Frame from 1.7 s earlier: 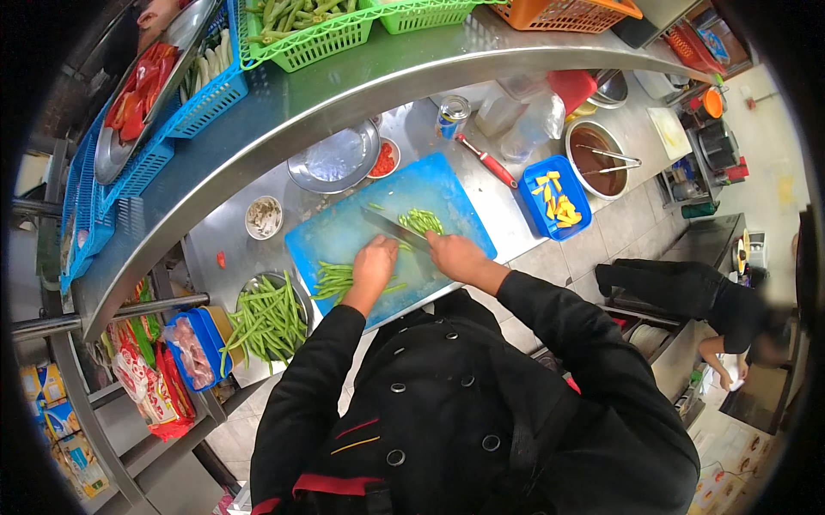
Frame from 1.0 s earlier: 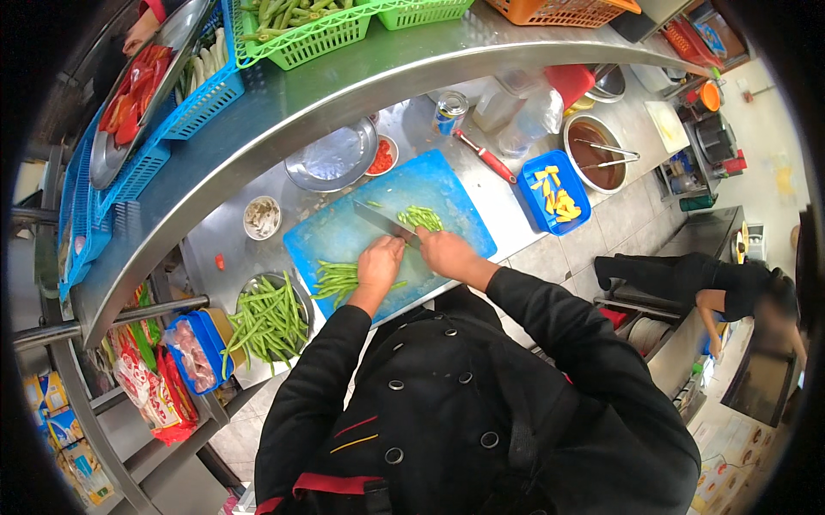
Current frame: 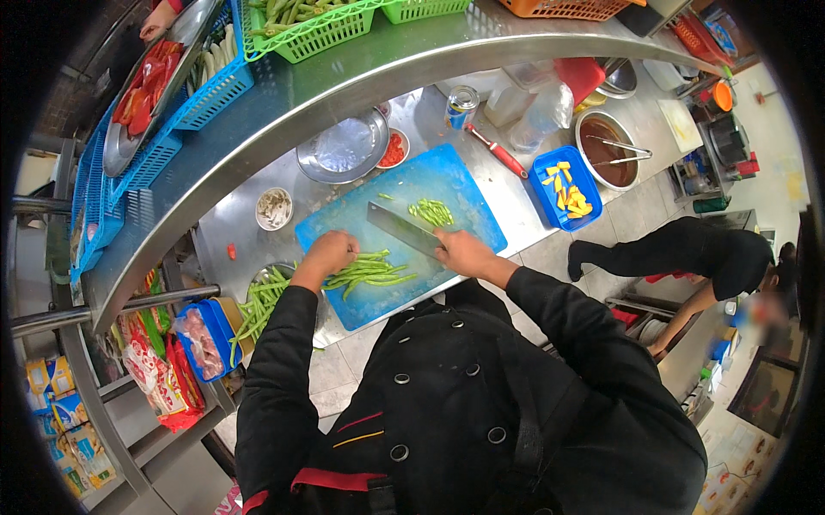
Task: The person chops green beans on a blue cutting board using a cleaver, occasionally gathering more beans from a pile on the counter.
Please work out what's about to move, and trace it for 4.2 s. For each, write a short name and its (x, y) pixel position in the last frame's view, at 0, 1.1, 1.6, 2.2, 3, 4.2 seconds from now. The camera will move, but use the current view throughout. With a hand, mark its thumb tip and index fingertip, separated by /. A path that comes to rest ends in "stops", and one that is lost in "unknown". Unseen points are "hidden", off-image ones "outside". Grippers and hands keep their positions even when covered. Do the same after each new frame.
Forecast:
steel cleaver: (405, 230) (424, 222) (409, 215) (431, 223) (413, 216) (404, 222)
left hand: (353, 255)/(355, 251) (418, 233)/(417, 231) (410, 232)/(410, 228) (422, 236)/(421, 231) (413, 233)/(412, 230) (412, 240)/(410, 237)
right hand: (437, 252)/(440, 241) (460, 244)/(460, 235) (443, 243)/(444, 231) (476, 237)/(467, 227) (457, 227)/(451, 217) (447, 233)/(438, 225)

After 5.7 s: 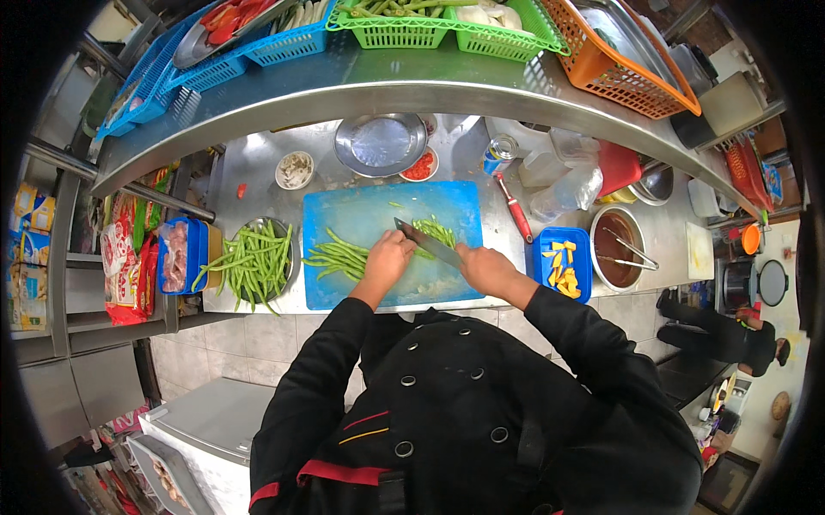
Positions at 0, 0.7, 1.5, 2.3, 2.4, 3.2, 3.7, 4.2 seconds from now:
steel cleaver: (428, 242) (416, 237) (414, 236) (415, 241) (404, 233) (392, 230) (423, 229) (412, 235)
left hand: (411, 253)/(412, 250) (413, 253)/(413, 248) (410, 251)/(407, 247) (413, 256)/(413, 252) (413, 255)/(413, 251) (376, 245)/(378, 242) (415, 252)/(414, 248) (412, 249)/(413, 245)
right hand: (468, 266)/(465, 256) (449, 261)/(446, 251) (449, 258)/(445, 248) (453, 266)/(448, 255) (443, 262)/(438, 251) (426, 255)/(424, 243) (454, 256)/(455, 242) (455, 260)/(449, 249)

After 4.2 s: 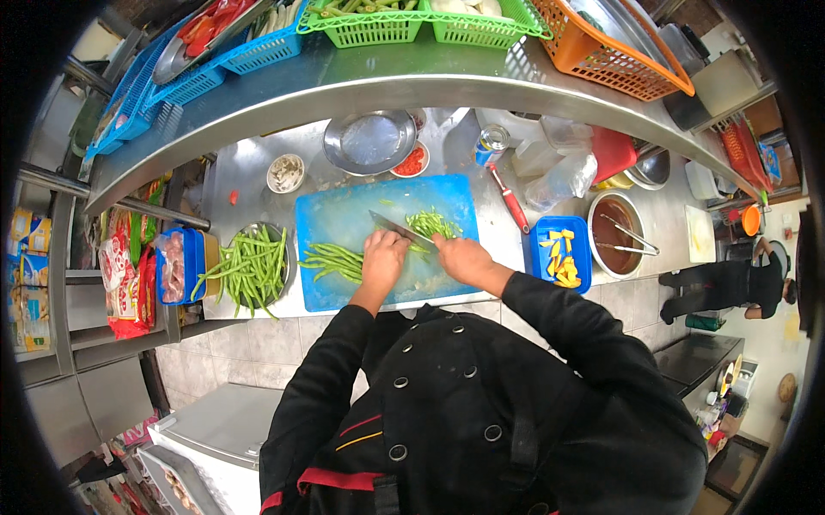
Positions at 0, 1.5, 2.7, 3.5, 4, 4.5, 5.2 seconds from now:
steel cleaver: (405, 232) (399, 232) (404, 237) (402, 235) (386, 226) (399, 235) (416, 234)
left hand: (405, 246)/(406, 242) (396, 251)/(399, 244) (403, 251)/(400, 244) (402, 252)/(398, 243) (399, 247)/(397, 243) (393, 246)/(393, 242) (347, 244)/(345, 244)
right hand: (449, 255)/(442, 244) (440, 256)/(434, 245) (444, 260)/(440, 249) (441, 257)/(435, 246) (424, 250)/(422, 237) (433, 256)/(430, 239) (446, 260)/(446, 246)

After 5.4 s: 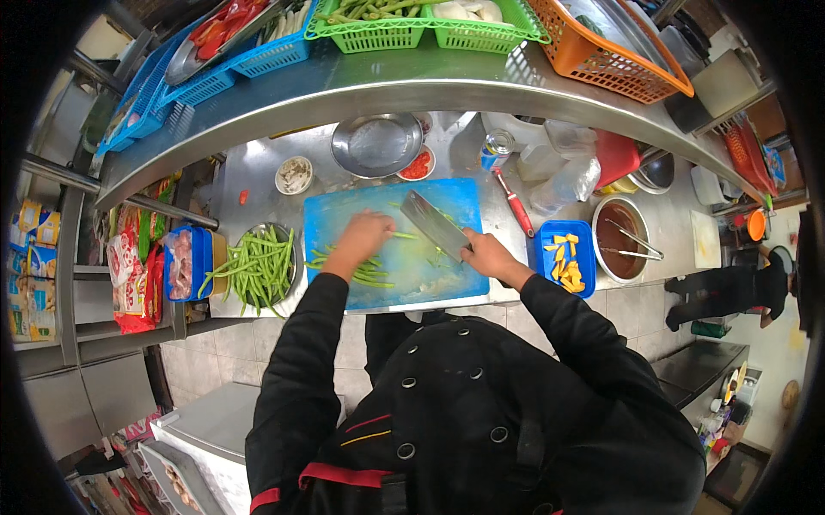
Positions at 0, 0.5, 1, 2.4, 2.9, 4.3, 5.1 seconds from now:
steel cleaver: (436, 225) (428, 239) (406, 227) (413, 232) (400, 225) (401, 228) (431, 226)
green bean: (400, 236) (418, 246) (419, 247) (416, 248) (413, 247) hidden hidden
left hand: (389, 235)/(389, 233) (408, 245)/(410, 240) (410, 244)/(411, 239) (408, 246)/(407, 243) (404, 244)/(405, 241) (409, 251)/(408, 248) (381, 241)/(384, 235)
right hand: (464, 253)/(465, 239) (464, 263)/(461, 254) (446, 255)/(441, 243) (445, 255)/(442, 244) (431, 255)/(433, 243) (439, 259)/(435, 248) (457, 255)/(458, 239)

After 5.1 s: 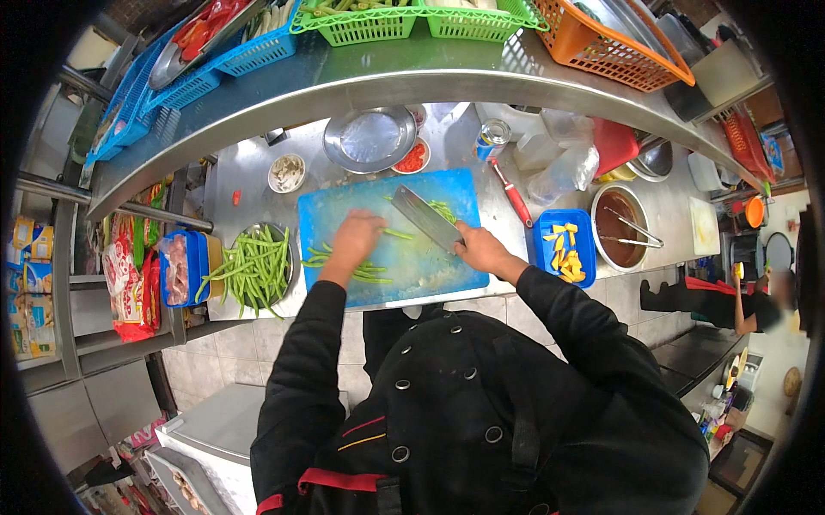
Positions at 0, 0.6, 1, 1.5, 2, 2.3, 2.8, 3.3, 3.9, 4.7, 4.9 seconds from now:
steel cleaver: (428, 219) (407, 225) (407, 224) (413, 227) (414, 229) (410, 227) (413, 228) (393, 222) (392, 218) (384, 214) (381, 218)
green bean: (393, 233) (415, 243) (416, 242) (416, 245) (415, 242) (413, 243) (413, 242) (411, 243) (413, 242) (408, 247) hidden
left hand: (378, 236)/(381, 229) (408, 241)/(408, 237) (408, 241)/(408, 237) (408, 243)/(407, 238) (405, 240)/(405, 237) (404, 241)/(404, 238) (402, 242)/(402, 237) (401, 243)/(401, 239) (404, 242)/(404, 239) (399, 246)/(399, 241) (369, 239)/(370, 233)
right hand: (455, 247)/(456, 231) (452, 252)/(446, 239) (447, 250)/(442, 238) (444, 251)/(442, 239) (445, 253)/(444, 239) (443, 247)/(440, 237) (445, 251)/(442, 238) (433, 246)/(430, 232) (433, 248)/(429, 233) (419, 244)/(417, 228) (415, 240)/(413, 225)

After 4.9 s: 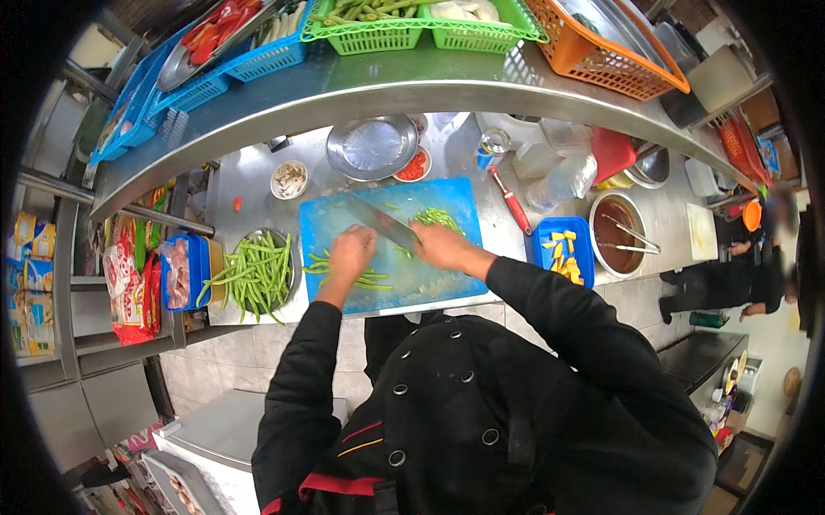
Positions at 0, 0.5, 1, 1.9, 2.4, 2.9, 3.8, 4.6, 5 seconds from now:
steel cleaver: (384, 224) (420, 224) (422, 239) (391, 227) (396, 233) (399, 234) (383, 228) (391, 236) (401, 240)
left hand: (371, 245)/(372, 240) (393, 248)/(394, 243) (404, 250)/(407, 246) (393, 248)/(394, 243) (398, 250)/(400, 245) (391, 251)/(392, 247) (390, 252)/(390, 247) (397, 253)/(395, 250) (398, 255)/(396, 252)
right hand: (417, 246)/(415, 232) (451, 251)/(449, 237) (461, 257)/(454, 246) (433, 252)/(428, 240) (436, 253)/(430, 242) (436, 256)/(433, 246) (424, 253)/(419, 242) (432, 257)/(428, 248) (435, 260)/(431, 251)

